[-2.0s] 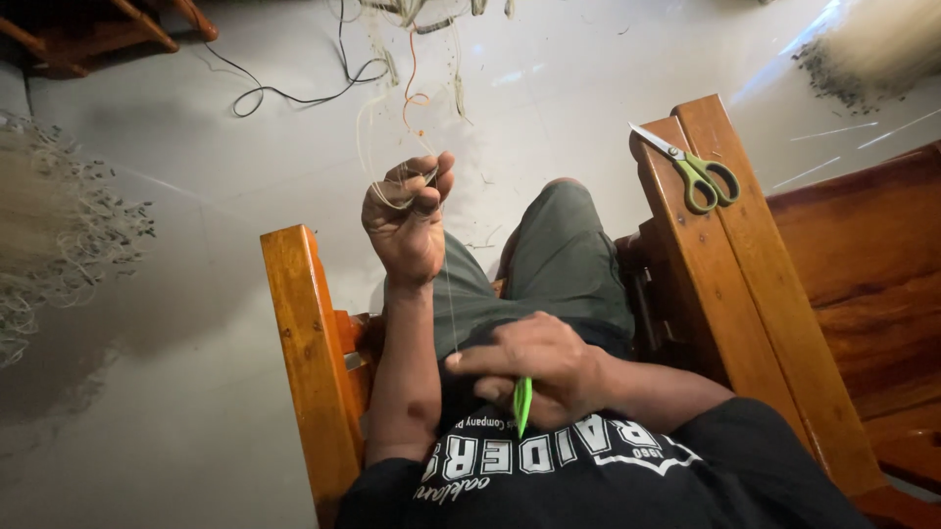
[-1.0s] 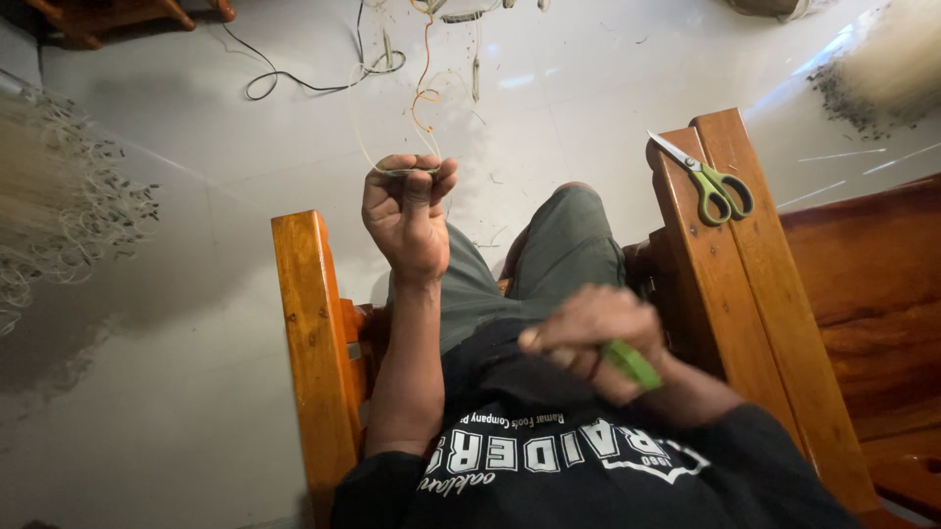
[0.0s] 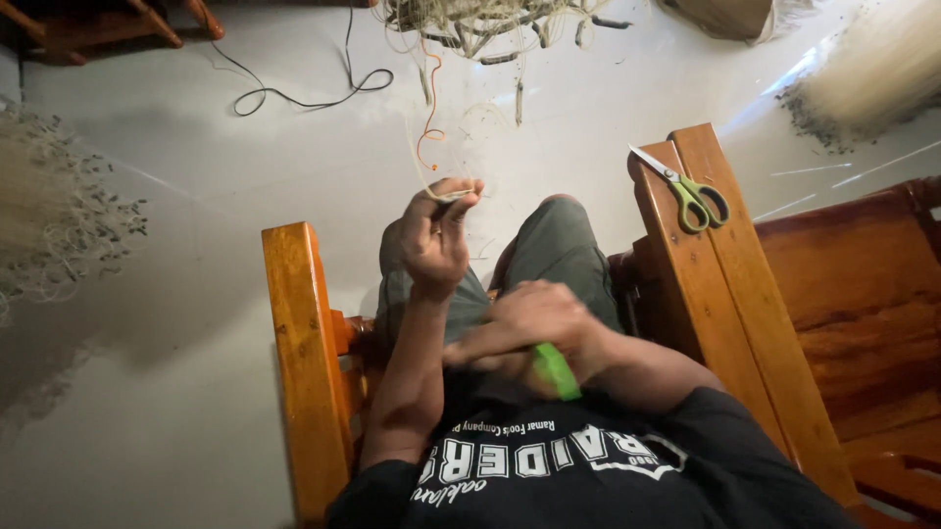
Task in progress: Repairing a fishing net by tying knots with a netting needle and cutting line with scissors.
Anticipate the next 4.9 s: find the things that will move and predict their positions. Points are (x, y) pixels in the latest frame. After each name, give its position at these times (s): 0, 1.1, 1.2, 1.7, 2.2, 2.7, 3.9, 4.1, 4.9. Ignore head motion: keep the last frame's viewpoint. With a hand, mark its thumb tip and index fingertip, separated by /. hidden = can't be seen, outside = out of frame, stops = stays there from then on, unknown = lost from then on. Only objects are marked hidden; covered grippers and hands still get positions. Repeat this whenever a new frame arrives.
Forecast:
green netting needle: (554, 369) (499, 158) (486, 165) (516, 236) (520, 250) (507, 280) (780, 187) (590, 204) (483, 258)
fishing net edge cord with metal sinker: (450, 195) (431, 187) (435, 184) (423, 157) (390, 159) (398, 177) (336, 186) (311, 192) (339, 210)
left hand: (478, 194)/(471, 192) (451, 200)/(452, 174) (456, 200)/(453, 173) (441, 166)/(435, 150) (399, 166)/(395, 150) (410, 183)/(405, 171) (361, 190)/(346, 184) (338, 192)/(322, 184) (416, 243)/(347, 203)
right hand: (480, 366)/(445, 358) (486, 173)/(482, 139) (484, 203)/(482, 149) (501, 262)/(497, 228) (499, 256)/(497, 270) (493, 301)/(504, 312) (727, 189)/(739, 174) (585, 226)/(582, 215) (509, 265)/(476, 250)

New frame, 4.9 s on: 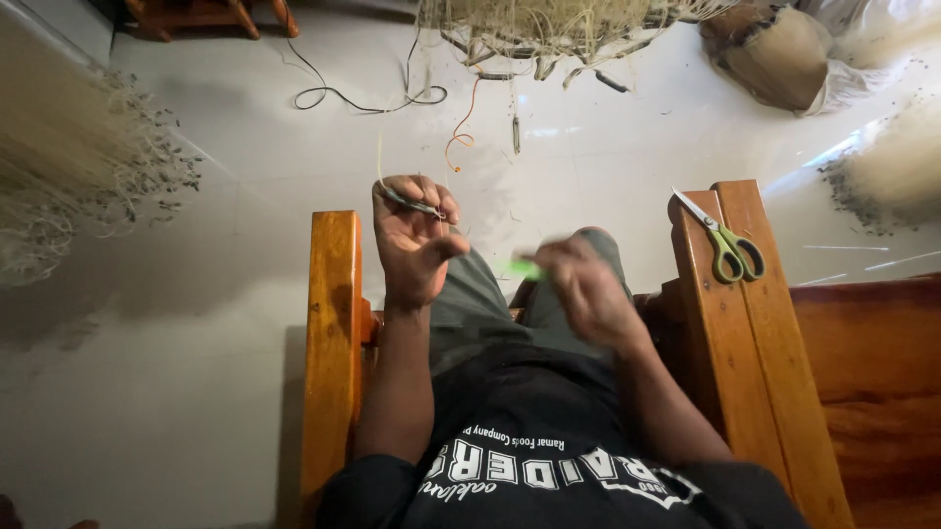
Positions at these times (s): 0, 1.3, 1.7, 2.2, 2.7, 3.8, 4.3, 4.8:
green netting needle: (529, 269) (597, 255) (541, 293) (510, 311) (562, 337) (504, 187) (509, 183) (876, 223)
fishing net edge cord with metal sinker: (407, 201) (415, 197) (421, 208) (432, 221) (374, 223) (424, 190) (458, 181) (444, 177)
left hand: (472, 243)/(414, 196) (433, 203)/(427, 192) (441, 215)/(437, 205) (450, 228)/(443, 219) (417, 234)/(391, 223) (431, 183)/(433, 195) (476, 187)/(470, 187) (486, 198)/(456, 178)
right hand: (555, 278)/(522, 260) (569, 266)/(561, 274) (514, 302)/(514, 318) (500, 325)/(500, 331) (544, 344)/(547, 352) (515, 179)/(520, 173) (504, 209)/(518, 148) (797, 251)/(809, 218)

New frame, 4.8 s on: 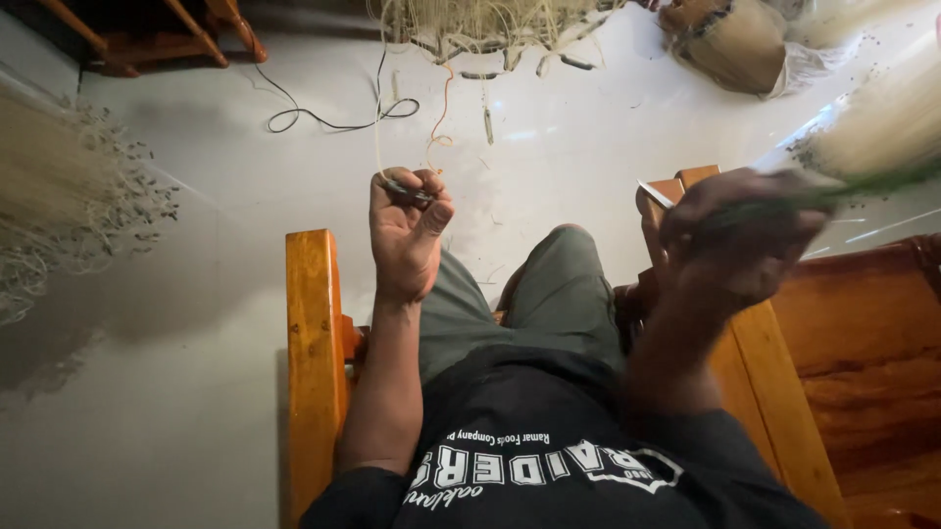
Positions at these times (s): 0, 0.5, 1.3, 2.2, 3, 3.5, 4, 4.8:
green netting needle: (809, 198) (577, 250) (509, 235) (504, 210) (806, 231) (495, 290) (462, 379) (474, 199)
fishing net edge cord with metal sinker: (403, 190) (388, 198) (394, 215) (429, 210) (373, 198) (325, 182) (331, 189) (358, 202)
left hand: (446, 207)/(415, 189) (432, 206)/(407, 200) (429, 222)/(408, 211) (465, 223)/(441, 206) (415, 201)/(399, 191) (362, 196)/(351, 192) (365, 204)/(357, 192) (405, 228)/(379, 213)
right hand: (742, 232)/(749, 199) (567, 274)/(568, 286) (530, 238)/(516, 225) (526, 214)/(528, 206) (718, 263)/(715, 227) (486, 306)/(478, 301) (450, 377)/(427, 371) (489, 199)/(489, 191)

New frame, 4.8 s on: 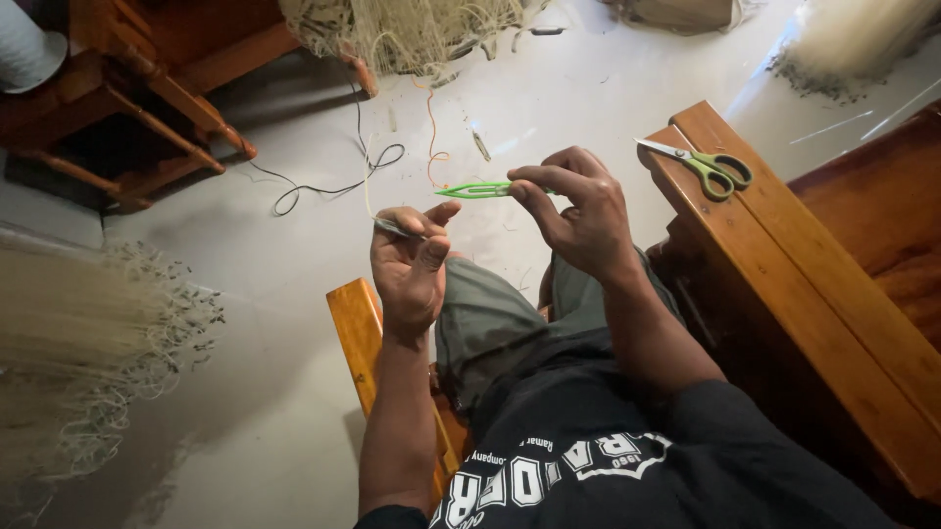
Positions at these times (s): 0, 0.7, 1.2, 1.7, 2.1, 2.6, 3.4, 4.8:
green netting needle: (500, 190) (496, 196) (488, 202) (490, 199) (443, 191) (713, 158) (506, 343) (539, 220)
fishing net edge cord with metal sinker: (396, 228) (396, 233) (402, 233) (391, 234) (411, 234) (321, 243) (365, 241) (424, 225)
left hand: (445, 237)/(417, 232) (442, 241)/(415, 235) (453, 242)/(426, 237) (447, 242)/(417, 238) (473, 232)/(443, 235) (381, 230)/(354, 236) (418, 240)/(392, 241) (474, 231)/(448, 227)
right hand: (513, 185)/(512, 177) (509, 185)/(507, 190) (495, 194)/(499, 199) (502, 191)/(509, 190) (443, 199)/(437, 171) (637, 244)/(673, 184) (507, 343)/(478, 349) (534, 243)/(522, 213)

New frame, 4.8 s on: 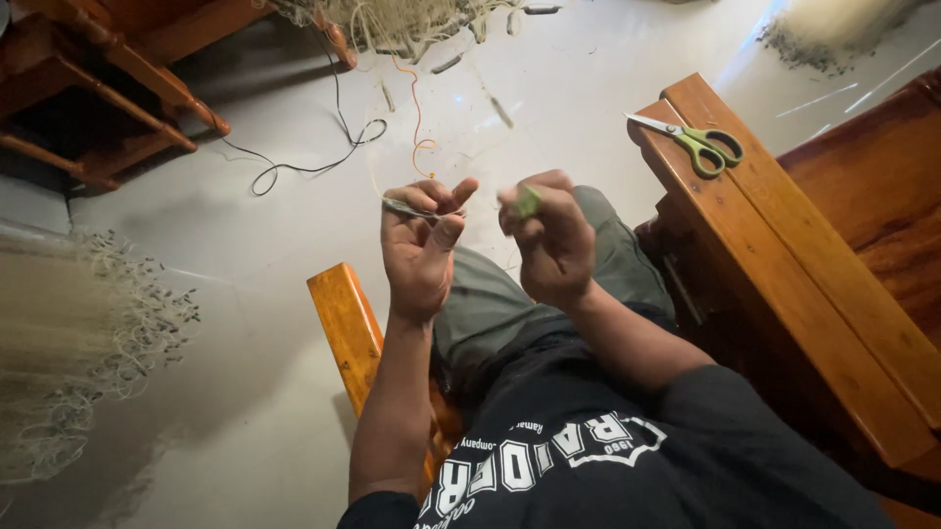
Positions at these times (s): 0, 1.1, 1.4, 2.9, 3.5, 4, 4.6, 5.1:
green netting needle: (525, 203) (528, 286) (512, 299) (605, 239) (573, 313) (493, 176) (418, 227) (559, 156)
fishing net edge cord with metal sinker: (404, 209) (390, 204) (401, 205) (380, 205) (379, 205) (353, 205) (389, 200) (350, 192)
left hand: (457, 214)/(430, 210) (442, 202)/(415, 200) (454, 210)/(424, 206) (441, 202)/(417, 215) (448, 204)/(418, 210) (378, 201)/(389, 218) (419, 213)/(423, 206) (381, 191)/(394, 201)
right hand: (520, 227)/(507, 194) (527, 291)/(514, 284) (516, 304)/(495, 292) (566, 247)/(557, 246) (532, 314)/(509, 304) (489, 174)/(482, 155) (421, 233)/(406, 201) (554, 186)/(542, 184)

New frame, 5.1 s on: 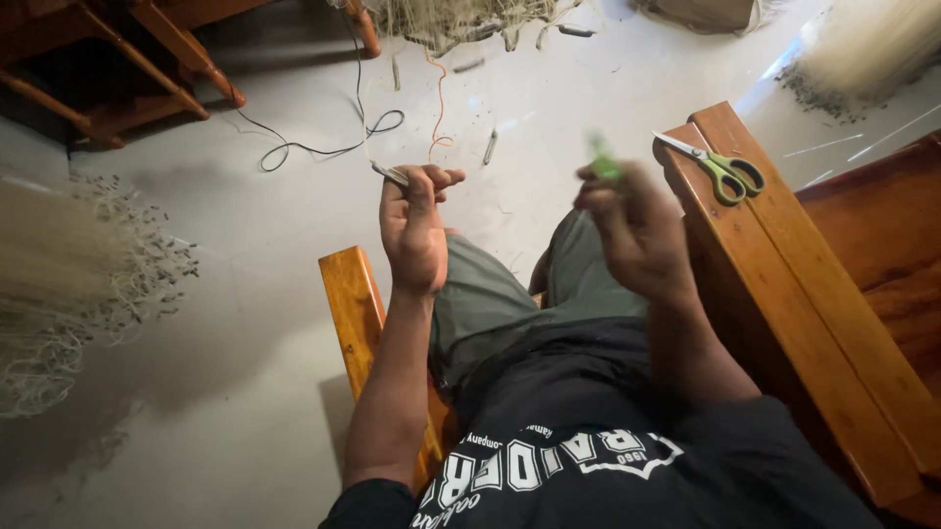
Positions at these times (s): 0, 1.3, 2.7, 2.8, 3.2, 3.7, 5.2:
green netting needle: (604, 165) (521, 217) (550, 253) (545, 279) (536, 333) (587, 330) (479, 182)
fishing net edge cord with metal sinker: (391, 175) (387, 180) (395, 181) (395, 182) (392, 189) (408, 187) (404, 188)
left hand: (422, 177)/(432, 190) (406, 178)/(420, 202) (426, 185)/(433, 196) (428, 186)/(433, 196) (453, 187)/(426, 208) (469, 195)/(443, 202) (430, 195)/(441, 209)
right hand: (595, 193)/(583, 190) (541, 224)/(514, 191) (530, 271)/(527, 250) (529, 288)/(523, 276) (516, 330)/(501, 325) (530, 339)/(510, 319) (476, 206)/(476, 163)

